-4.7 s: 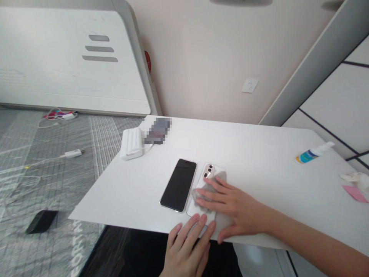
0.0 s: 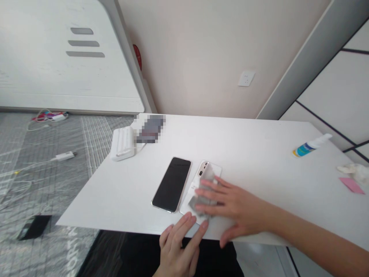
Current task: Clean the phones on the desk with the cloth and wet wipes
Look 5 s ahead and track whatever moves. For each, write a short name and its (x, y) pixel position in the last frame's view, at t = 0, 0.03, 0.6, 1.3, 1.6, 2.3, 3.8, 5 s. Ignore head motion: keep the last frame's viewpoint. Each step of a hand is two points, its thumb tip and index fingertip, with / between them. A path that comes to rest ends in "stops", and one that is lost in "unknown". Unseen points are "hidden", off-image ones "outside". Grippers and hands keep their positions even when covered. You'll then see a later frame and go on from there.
white-backed smartphone: (200, 192) (200, 192) (202, 208) (209, 201) (212, 203) (212, 201) (193, 163) (197, 161)
grey cleaning cloth: (204, 196) (201, 206) (224, 160) (232, 157) (228, 164) (204, 203) (187, 181) (263, 216)
left hand: (196, 236)/(206, 224) (196, 235)/(206, 224) (191, 240)/(204, 242) (192, 206)/(197, 191) (197, 225)/(206, 212) (201, 246)/(208, 234) (176, 191)/(182, 175) (241, 193)/(237, 192)
right hand: (224, 234)/(200, 196) (222, 230)/(200, 194) (229, 167)/(219, 165) (235, 159)/(227, 155) (231, 166)/(224, 162) (216, 259)/(200, 201) (202, 195)/(184, 199) (285, 209)/(258, 210)

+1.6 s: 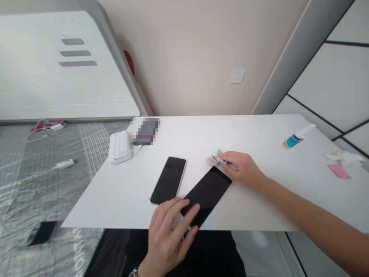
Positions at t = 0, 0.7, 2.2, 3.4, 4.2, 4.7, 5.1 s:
white-backed smartphone: (204, 198) (205, 196) (187, 162) (190, 160) stops
grey cleaning cloth: (219, 161) (198, 199) (181, 179) (242, 203) (229, 197) (246, 197) (253, 164)
left hand: (191, 219)/(198, 206) (197, 238)/(202, 226) (172, 189)/(176, 174) (225, 185)/(223, 185) (228, 189)/(223, 191) (224, 193)/(220, 193) (240, 166)/(234, 166)
right hand: (222, 162)/(216, 159) (210, 248)/(194, 196) (195, 191)/(178, 196) (259, 194)/(240, 198) (250, 214)/(237, 174) (260, 181)/(249, 185) (269, 140)/(260, 141)

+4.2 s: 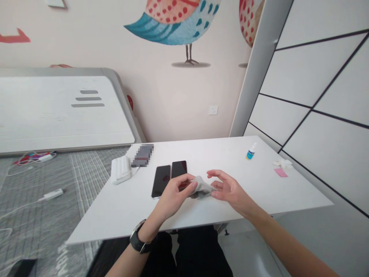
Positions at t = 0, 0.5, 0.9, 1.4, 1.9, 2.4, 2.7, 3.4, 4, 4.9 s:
grey cleaning cloth: (201, 188) (213, 189) (217, 169) (214, 157) (212, 178) (208, 172) stops
small spray bottle with blue label: (251, 152) (251, 152) (251, 152) (251, 152) (251, 152) (251, 152) (242, 154) (225, 172) (228, 173) (248, 149)
left hand: (200, 182)/(200, 187) (201, 190)/(199, 192) (210, 172)/(208, 173) (199, 166)/(204, 166) (202, 186)/(203, 167) (190, 176)/(195, 163) (175, 164)/(178, 155) (174, 162)/(177, 157) (175, 162)/(178, 158) (201, 184)/(208, 177)
right hand: (211, 195)/(207, 176) (218, 177)/(216, 183) (224, 154)/(221, 156) (233, 166)/(230, 166) (218, 178)/(214, 163) (249, 150)/(255, 141) (238, 144)/(239, 145) (216, 167)/(212, 164) (218, 168)/(215, 168) (240, 147)/(245, 145)

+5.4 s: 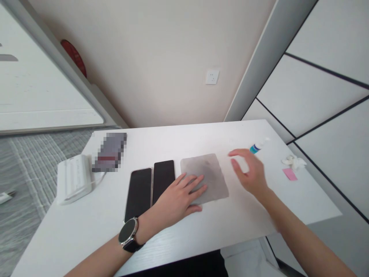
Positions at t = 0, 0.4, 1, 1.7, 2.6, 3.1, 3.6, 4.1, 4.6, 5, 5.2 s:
white-backed smartphone: (164, 185) (164, 185) (164, 185) (164, 185) (177, 192) (186, 205) (181, 207) (182, 201) (180, 214) (180, 203) (182, 202)
grey cleaning cloth: (204, 178) (203, 179) (200, 178) (202, 178) (217, 159) (183, 226) (176, 185) (178, 223) (182, 193) (178, 219) (179, 216)
left hand: (202, 211)/(207, 189) (201, 218)/(205, 193) (198, 205)/(200, 193) (197, 204)/(202, 193) (185, 238)/(181, 214) (178, 236)/(153, 223) (180, 234)/(151, 221) (176, 234)/(151, 218) (179, 231)/(150, 219) (177, 235)/(154, 218) (177, 234)/(155, 216)
right hand: (233, 162)/(228, 154) (203, 175)/(193, 167) (200, 186)/(191, 170) (203, 171)/(207, 150) (224, 151)/(214, 147) outside/(167, 238) (183, 234)/(169, 203) (193, 272)/(171, 233) (185, 237)/(174, 197) (189, 262)/(168, 228) (187, 263)/(169, 225)

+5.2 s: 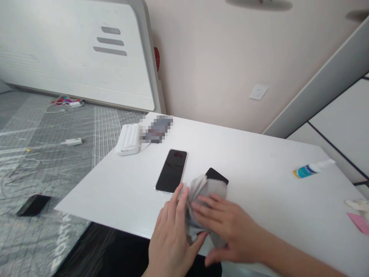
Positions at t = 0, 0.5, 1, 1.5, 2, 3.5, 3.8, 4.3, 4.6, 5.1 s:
white-backed smartphone: (208, 194) (211, 189) (204, 202) (206, 200) (209, 194) (213, 193) (212, 194) (206, 206) (212, 192) (206, 201)
grey cleaning cloth: (206, 205) (207, 201) (213, 182) (208, 197) (204, 208) (207, 206) (205, 209) (214, 188) (208, 205) (217, 184)
left hand: (199, 222)/(187, 190) (200, 222)/(189, 189) (203, 223)/(188, 190) (207, 225)/(189, 189) (203, 225)/(191, 190) (203, 228)/(190, 189) (205, 228)/(191, 190) (203, 227)/(191, 190) (202, 225)/(190, 189) (206, 225)/(191, 188)
right hand: (208, 257)/(195, 208) (206, 242)/(195, 199) (210, 225)/(205, 182) (217, 218)/(203, 203) (204, 222)/(190, 200) (201, 220)/(191, 194) (202, 221)/(189, 197) (208, 198)/(207, 173) outside/(185, 216) (204, 233)/(198, 189)

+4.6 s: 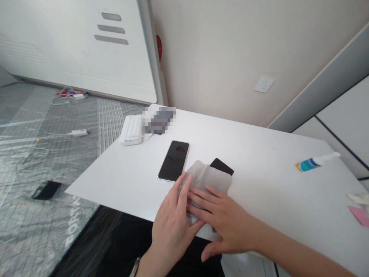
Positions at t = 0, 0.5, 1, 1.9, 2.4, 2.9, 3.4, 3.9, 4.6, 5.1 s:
white-backed smartphone: (213, 181) (206, 189) (205, 192) (208, 188) (206, 191) (211, 183) (210, 185) (211, 183) (213, 179) (215, 174)
grey cleaning cloth: (208, 192) (218, 173) (212, 186) (220, 172) (217, 182) (212, 186) (222, 170) (213, 192) (215, 190) (216, 189)
left hand: (202, 210)/(191, 176) (206, 211)/(192, 175) (206, 211)/(192, 175) (212, 213)/(193, 175) (213, 213)/(194, 175) (212, 214)/(193, 176) (212, 212)/(194, 175) (213, 214)/(196, 177) (200, 206)/(201, 181) (203, 208)/(212, 185)
right hand: (204, 259)/(186, 202) (203, 217)/(199, 178) (206, 240)/(196, 186) (209, 211)/(202, 176) (209, 229)/(200, 182) (212, 238)/(197, 190) (214, 222)/(204, 178) (220, 250)/(198, 198) (219, 253)/(197, 202) (228, 169)/(221, 153)

